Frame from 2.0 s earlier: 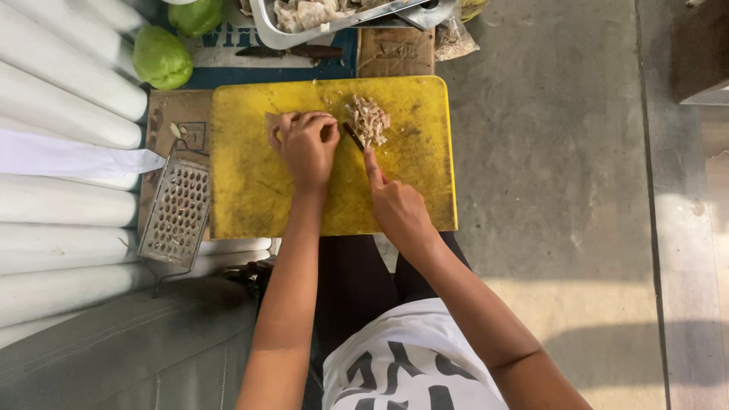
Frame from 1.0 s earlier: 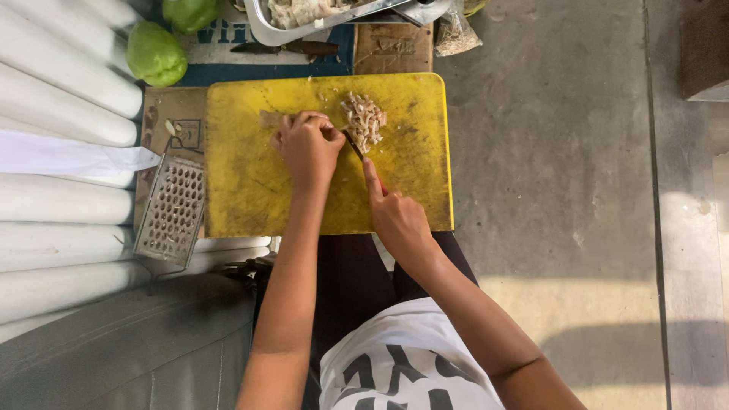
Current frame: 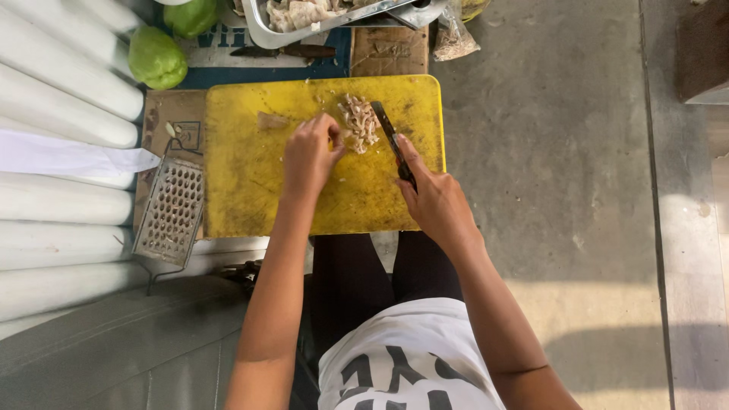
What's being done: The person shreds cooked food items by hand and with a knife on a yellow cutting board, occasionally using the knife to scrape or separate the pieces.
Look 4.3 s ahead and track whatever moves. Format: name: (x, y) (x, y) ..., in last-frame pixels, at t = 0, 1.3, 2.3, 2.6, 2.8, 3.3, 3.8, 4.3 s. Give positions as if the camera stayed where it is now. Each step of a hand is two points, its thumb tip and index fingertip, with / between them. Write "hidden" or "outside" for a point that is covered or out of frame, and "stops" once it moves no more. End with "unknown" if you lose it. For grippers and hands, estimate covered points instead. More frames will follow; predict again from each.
red-handled utility knife: (393, 140) (376, 108) (387, 101) (385, 97) (386, 96) (385, 91) (393, 93) (375, 112)
thin strip of cooked meat: (338, 136) (360, 139) (364, 130) (362, 130) (364, 132) (355, 125) (337, 125) (321, 124)
left hand: (341, 138)/(336, 135) (357, 146)/(358, 133) (358, 134)/(359, 124) (361, 133)/(358, 124) (362, 136)/(360, 127) (358, 131)/(356, 121) (342, 128)/(352, 94) (316, 133)/(322, 120)
right hand: (398, 183)/(406, 135) (364, 144)/(378, 132) (371, 130)/(376, 119) (369, 128)/(377, 116) (374, 130)/(382, 118) (380, 127)/(393, 119) (383, 131)/(401, 111) (369, 143)/(386, 121)

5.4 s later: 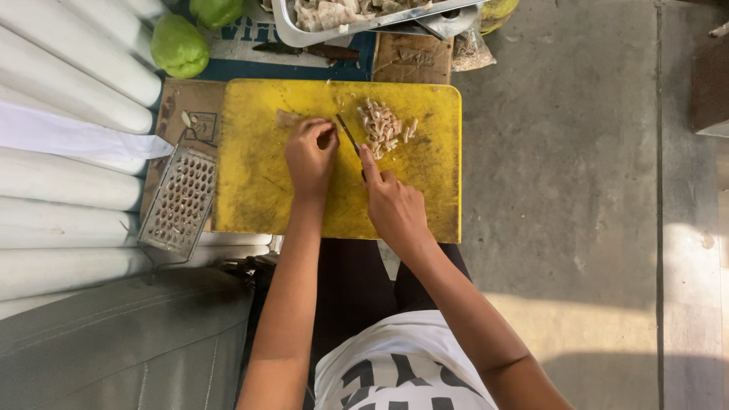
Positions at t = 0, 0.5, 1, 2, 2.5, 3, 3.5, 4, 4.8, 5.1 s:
red-handled utility knife: (358, 151) (356, 152) (357, 152) (360, 163) (367, 168) (362, 156) (356, 157) (359, 169) (358, 154) (357, 154)
right hand: (371, 185)/(368, 145) (369, 186)/(364, 147) (371, 187)/(364, 147) (382, 202)/(371, 158) (387, 208)/(379, 161) (369, 191)/(371, 151) (379, 195)/(365, 153) (377, 203)/(366, 168) (379, 192)/(366, 148) (379, 194)/(366, 148)

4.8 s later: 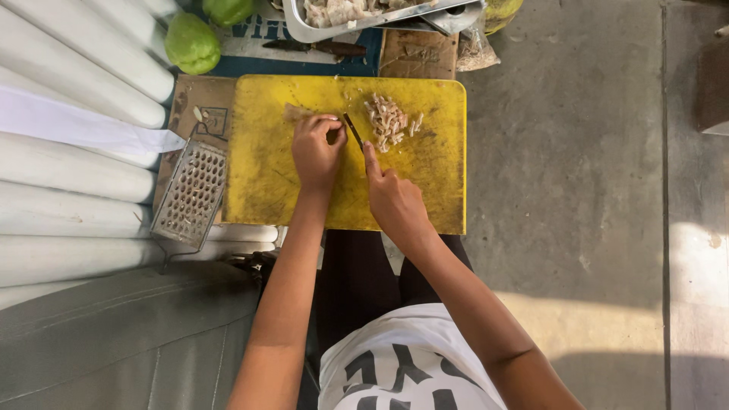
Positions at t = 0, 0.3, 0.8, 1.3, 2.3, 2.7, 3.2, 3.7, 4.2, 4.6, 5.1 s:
red-handled utility knife: (363, 149) (362, 149) (370, 153) (367, 155) (375, 154) (372, 155) (402, 158) (390, 153) (376, 153) (381, 150) (379, 147)
flat piece of cooked meat: (296, 112) (296, 112) (296, 112) (296, 112) (296, 112) (296, 112) (296, 112) (296, 113) (312, 118) (328, 123) (335, 126)
thin strip of cooked meat: (342, 121) (342, 122) (346, 125) (347, 130) (343, 127) (347, 128) (368, 131) hidden hidden hidden hidden
left hand: (341, 128)/(337, 125) (341, 127)/(338, 123) (340, 128)/(337, 123) (346, 133)/(338, 129) (343, 131)/(336, 126) (346, 132)/(341, 130) (366, 130)/(361, 126) (299, 125)/(302, 114) (323, 118)/(318, 113) (345, 119)/(328, 134) (302, 120)/(310, 109)
right hand: (383, 186)/(371, 143) (383, 189)/(371, 143) (394, 198)/(381, 151) (388, 196)/(378, 150) (384, 191)/(386, 150) (393, 198)/(382, 153) (404, 198)/(413, 154) (399, 192)/(403, 152) (381, 188)/(385, 144) (385, 184)/(389, 143) (384, 181)/(388, 139)

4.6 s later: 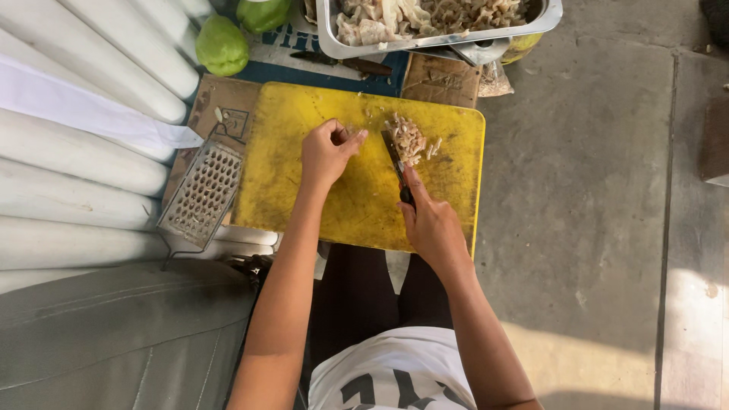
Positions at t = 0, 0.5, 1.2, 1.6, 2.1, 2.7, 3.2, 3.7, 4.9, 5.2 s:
red-handled utility knife: (400, 170) (398, 166) (398, 164) (392, 159) (359, 153) (353, 149) (349, 152) (360, 153) (373, 175) (381, 181)
flat piece of cooked meat: (347, 136) (354, 138) (358, 134) (345, 128) (338, 134) (334, 129) (334, 131) (339, 129) (350, 133) (330, 133)
left hand: (365, 133)/(346, 147) (321, 130)/(330, 120) (356, 131)/(356, 127) (338, 117)/(329, 110) (336, 128)/(328, 126) (329, 127)/(323, 126) (330, 128)/(317, 134) (328, 128)/(324, 125) (336, 125)/(327, 131) (322, 127)/(317, 122)
right hand: (401, 204)/(409, 163) (400, 201)/(408, 159) (400, 199)/(409, 160) (392, 193)/(401, 153) (362, 189)/(365, 150) (358, 186)/(359, 148) (359, 193)/(358, 154) (368, 191)/(369, 154) (397, 214)/(384, 176) (390, 219)/(391, 177)

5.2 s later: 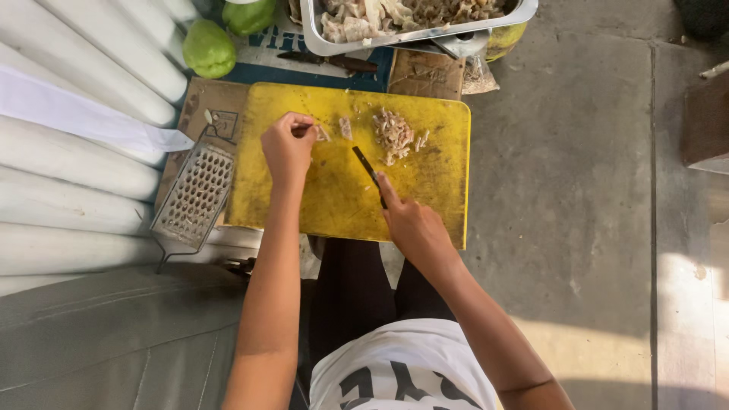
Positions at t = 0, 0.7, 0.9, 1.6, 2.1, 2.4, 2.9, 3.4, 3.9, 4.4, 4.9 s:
red-handled utility knife: (374, 177) (386, 166) (391, 163) (391, 155) (380, 158) (371, 151) (369, 152) (380, 138) (381, 151) (378, 148) (374, 149)
flat piece of cooked meat: (322, 132) (343, 131) (348, 126) (366, 137) (355, 129) stops
left hand: (314, 127)/(309, 122) (349, 131)/(337, 127) (354, 134)/(339, 124) (365, 144)/(362, 135) (354, 134)/(352, 130) (354, 137)/(351, 133) (354, 139)/(352, 133) (359, 135)/(354, 132) stops
right hand: (384, 213)/(383, 172) (388, 203)/(395, 160) (391, 200)/(400, 158) (391, 193)/(403, 151) (383, 193)/(390, 154) (377, 184)/(380, 147) (386, 191)/(376, 150) (387, 179)/(391, 137) (386, 177)/(390, 144) (379, 180)/(388, 146) (387, 187)/(383, 145)

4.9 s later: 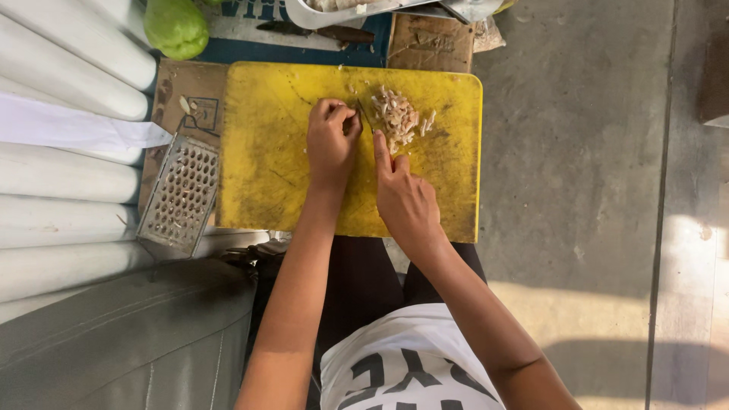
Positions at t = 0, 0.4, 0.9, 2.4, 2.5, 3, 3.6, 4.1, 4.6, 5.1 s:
red-handled utility knife: (375, 137) (370, 134) (375, 158) (380, 166) (386, 164) (375, 144) (376, 156) (374, 145) (372, 143) (381, 153)
right hand: (391, 179)/(385, 132) (390, 175)/(380, 132) (392, 201)/(383, 157) (400, 209)/(387, 165) (391, 201)/(393, 161) (380, 179)/(382, 140) (381, 194)/(386, 157) (377, 182)/(382, 142) (391, 189)/(381, 143) (384, 194)/(391, 154)

